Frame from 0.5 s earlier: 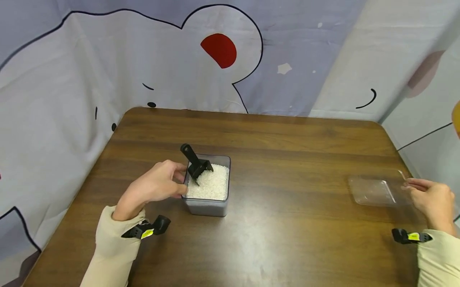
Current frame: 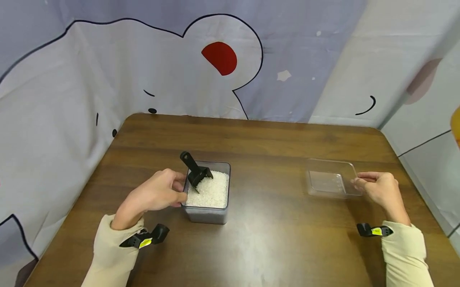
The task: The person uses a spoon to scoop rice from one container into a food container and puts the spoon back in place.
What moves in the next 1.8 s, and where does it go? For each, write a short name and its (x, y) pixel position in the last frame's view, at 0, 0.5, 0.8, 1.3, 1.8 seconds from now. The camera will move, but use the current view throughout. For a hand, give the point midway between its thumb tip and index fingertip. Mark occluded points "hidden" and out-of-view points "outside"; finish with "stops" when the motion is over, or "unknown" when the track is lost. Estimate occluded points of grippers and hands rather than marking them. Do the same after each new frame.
clear plastic food container: (333, 179) (302, 173) (294, 171) (291, 171) (286, 172)
right hand: (351, 177) (320, 172) (311, 170) (309, 166) (283, 151)

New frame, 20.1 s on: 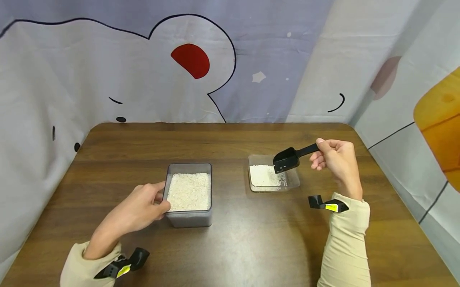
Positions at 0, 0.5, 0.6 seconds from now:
black plastic scoop: (296, 155) (284, 149) (279, 150)
right hand: (311, 145) (303, 140) (298, 140)

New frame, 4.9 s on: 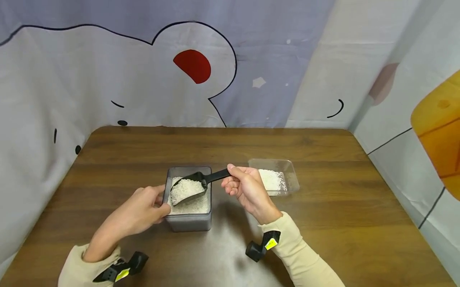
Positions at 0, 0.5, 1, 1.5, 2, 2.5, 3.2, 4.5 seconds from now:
black plastic scoop: (205, 180) (209, 177) (213, 173) (230, 164) (254, 153) (274, 147) (291, 151) (293, 160)
right hand: (225, 171) (228, 167) (236, 163) (251, 154) (275, 146) (294, 143) (310, 145) (308, 151)

